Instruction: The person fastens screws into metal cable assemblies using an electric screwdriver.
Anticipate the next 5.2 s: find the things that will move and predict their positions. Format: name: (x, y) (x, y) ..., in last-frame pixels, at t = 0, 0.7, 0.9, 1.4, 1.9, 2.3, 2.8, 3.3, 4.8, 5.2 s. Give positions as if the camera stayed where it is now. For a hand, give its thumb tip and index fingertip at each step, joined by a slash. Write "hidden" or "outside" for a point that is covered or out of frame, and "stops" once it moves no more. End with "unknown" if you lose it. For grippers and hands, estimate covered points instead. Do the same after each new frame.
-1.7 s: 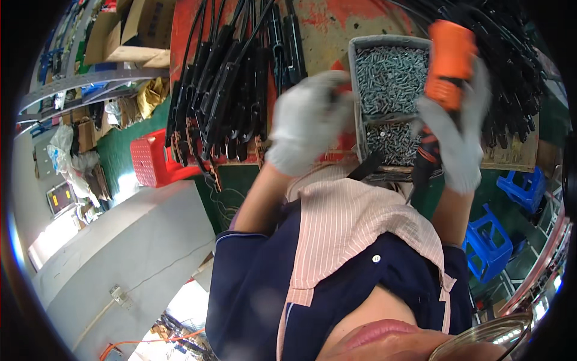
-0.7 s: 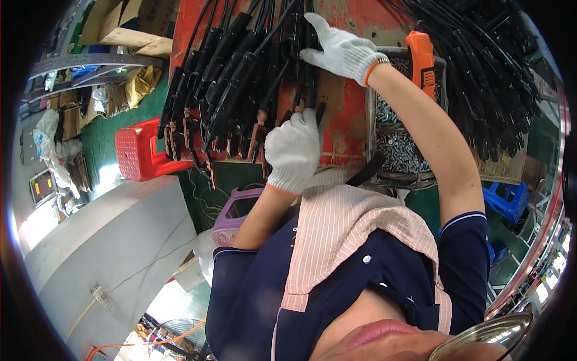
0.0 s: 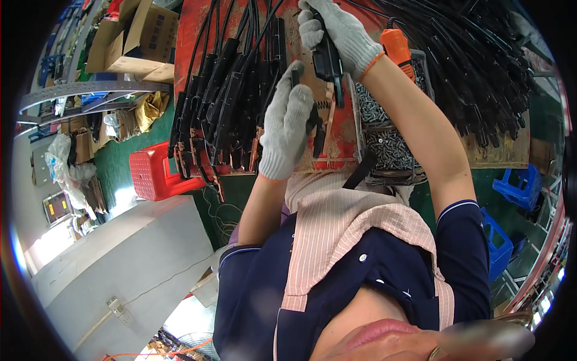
orange and black electric screwdriver: (398, 56) (398, 56) (398, 56) (392, 64) (503, 148) (490, 136) (487, 133) (484, 136) (480, 134) (479, 127)
black clamp handle with cable: (326, 54) (346, 77) (347, 72) (361, 81) (373, 86) (362, 80) (367, 86) (377, 90) (377, 97) (375, 96)
left hand: (300, 87)/(291, 65) (322, 58)/(322, 40) (326, 61)/(330, 50) (381, 128)/(375, 97) (384, 106)/(381, 107) (379, 118)/(371, 91) (383, 113)/(376, 98) (358, 86)/(387, 120) (354, 83)/(391, 115) (352, 84)/(389, 115)
right hand: (317, 3)/(305, 13) outside/(345, 12) outside/(346, 5) (391, 82)/(414, 46) (543, 160)/(541, 126) (510, 137)/(504, 104) (499, 123)/(501, 106) (510, 127)/(508, 121) (505, 125)/(505, 113) (503, 113)/(502, 104)

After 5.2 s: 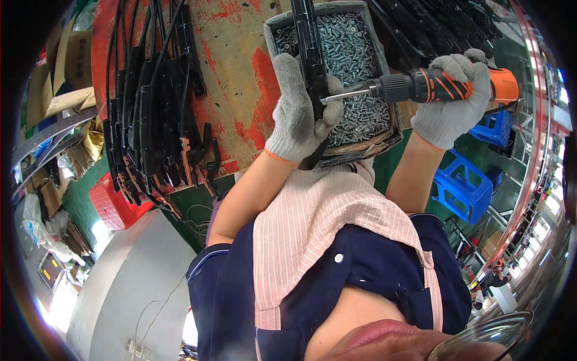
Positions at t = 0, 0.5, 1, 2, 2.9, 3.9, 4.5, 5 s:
orange and black electric screwdriver: (451, 86) (457, 88) (451, 72) (464, 81) (476, 134) (472, 110) (475, 130) (477, 128)
left hand: (280, 56)/(336, 84) (284, 56)/(336, 91) (281, 58)/(336, 90) (355, 91)/(318, 65) (322, 66)/(327, 85) (293, 56)/(338, 91) (299, 58)/(340, 93) (287, 57)/(337, 89)
right hand: (484, 72)/(480, 61) (491, 76)/(487, 61) (480, 59)/(478, 51) (496, 86)/(504, 48) (482, 124)/(498, 108) (501, 104)/(506, 85) (494, 116)/(506, 87) (484, 111)/(498, 72)

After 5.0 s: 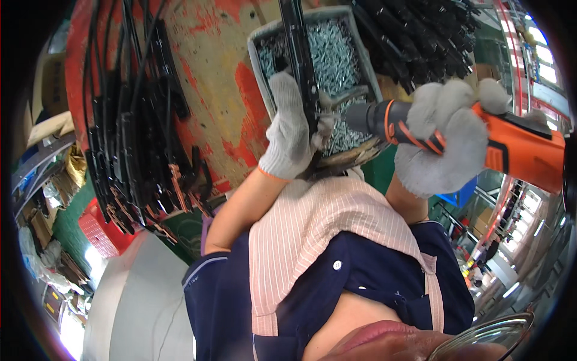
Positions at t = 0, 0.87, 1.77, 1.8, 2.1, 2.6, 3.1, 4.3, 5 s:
orange and black electric screwdriver: (464, 135) (483, 162) (305, 35) (305, 35) (305, 35) hidden hidden (447, 87) (454, 94)
black clamp handle with cable: (304, 72) (404, 17) hidden hidden hidden hidden hidden hidden hidden
black clamp handle with cable: hidden hidden (147, 149) (149, 143) (210, 133) (273, 83) (295, 64) (273, 87) (306, 71)
left hand: (273, 74)/(323, 101) (454, 41)/(408, 18) (167, 190)/(149, 196) (171, 187)/(152, 194) (238, 184)/(226, 176) (245, 81)/(220, 48) (263, 47)/outside (312, 152)/(292, 98) (337, 112)/(317, 88)
right hand: (473, 125)/(486, 86) (498, 153)/(503, 144) (199, 117)/(185, 80) (188, 123)/(182, 91) (166, 82)/(169, 91) outside outside (427, 66)/(414, 18) (479, 110)/(467, 70)

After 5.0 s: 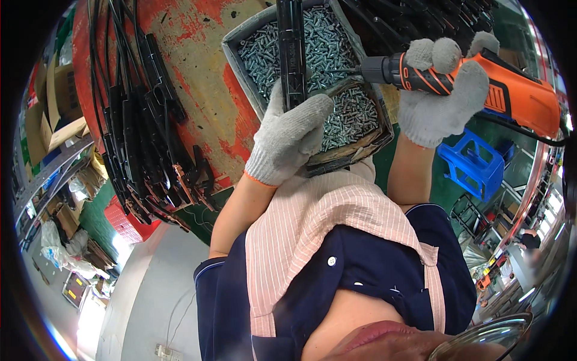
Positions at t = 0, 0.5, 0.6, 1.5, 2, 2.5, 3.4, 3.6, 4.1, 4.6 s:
orange and black electric screwdriver: (464, 83) (464, 77) (459, 74) (460, 86) (460, 100) (443, 132) (483, 139) (475, 129) (483, 131) (468, 121)
black clamp handle with cable: (292, 63) (282, 60) (282, 59) (294, 65) (295, 63) (302, 57) (294, 72) (291, 74) (295, 71) (304, 71)
left hand: (327, 106)/(309, 79) (321, 101)/(303, 70) (321, 98)/(303, 72) (256, 73)/(319, 100) (261, 73)/(323, 101) (273, 73)/(326, 97) (257, 77)/(318, 104) (257, 78)/(315, 101) (263, 78)/(315, 95) (264, 73)/(320, 90)
right hand: (499, 105)/(481, 52) (498, 93)/(481, 54) (488, 87)/(466, 50) (498, 80)/(491, 59) (493, 96)/(496, 64) (482, 122)/(512, 53) (505, 154)/(523, 110) (475, 112)/(498, 95) (505, 127)/(519, 110) (506, 119)/(515, 93)

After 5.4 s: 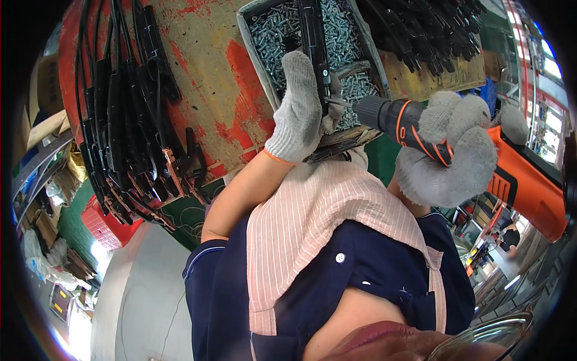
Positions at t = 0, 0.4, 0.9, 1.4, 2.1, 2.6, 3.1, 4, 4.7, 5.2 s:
orange and black electric screwdriver: (469, 149) (480, 140) (503, 149) (408, 114) (383, 104) (267, 28) (279, 12) (279, 12) (279, 12) (263, 15)
black clamp handle with cable: (315, 54) (315, 46) (369, 8) (363, 17) (355, 28) stops
black clamp handle with cable: hidden hidden hidden hidden hidden (163, 100) (146, 24) (182, 81) (190, 35) (226, 50)
left hand: (287, 54)/(326, 70) (280, 50)/(324, 64) (444, 58)/(422, 45) (313, 35)/outside (194, 90)/(173, 80) (207, 141)/(195, 156) (186, 144)/(167, 149) (141, 73)/(128, 49) (167, 52)/(154, 30) (253, 86)/(254, 92)
right hand: (474, 128)/(499, 98) (480, 129)/(501, 98) (512, 148)/(536, 145) (394, 126)/(403, 97) (365, 130)/(383, 72) (270, 38)/outside outside/(153, 2) outside/(116, 7) outside (257, 47)/outside

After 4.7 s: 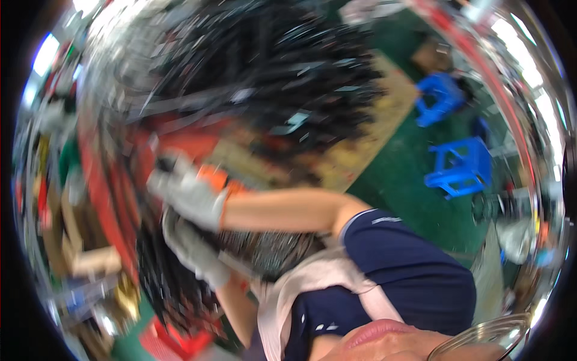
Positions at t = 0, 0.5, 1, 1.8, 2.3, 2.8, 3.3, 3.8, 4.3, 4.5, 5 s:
orange and black electric screwdriver: (224, 183) (219, 185) (319, 136) (337, 219) (384, 174) (309, 155) (305, 149) (314, 146) (310, 138) (305, 139) (305, 137)
black clamp handle with cable: (188, 212) (213, 211) (211, 214) (221, 222) (217, 219) (207, 218) (212, 213) (217, 215) (221, 211) stops
left hand: (180, 223)/(168, 210) (238, 227)/(241, 230) (231, 232)/(238, 234) (236, 224)/(232, 208) (238, 218)/(241, 221) (234, 232)/(223, 214) (238, 223)/(231, 218) (212, 228)/(249, 228) (209, 232)/(230, 211) stops
right hand: (158, 173)/(161, 157) (229, 202)/(216, 169) (325, 95)/(296, 92) (332, 229)/(321, 188) (398, 165)/(392, 130) (338, 138)/(290, 134) (328, 129)/(288, 119) (316, 120)/(308, 105) (306, 113)/(307, 100) (301, 116)/(301, 106) (302, 111)/(300, 104)

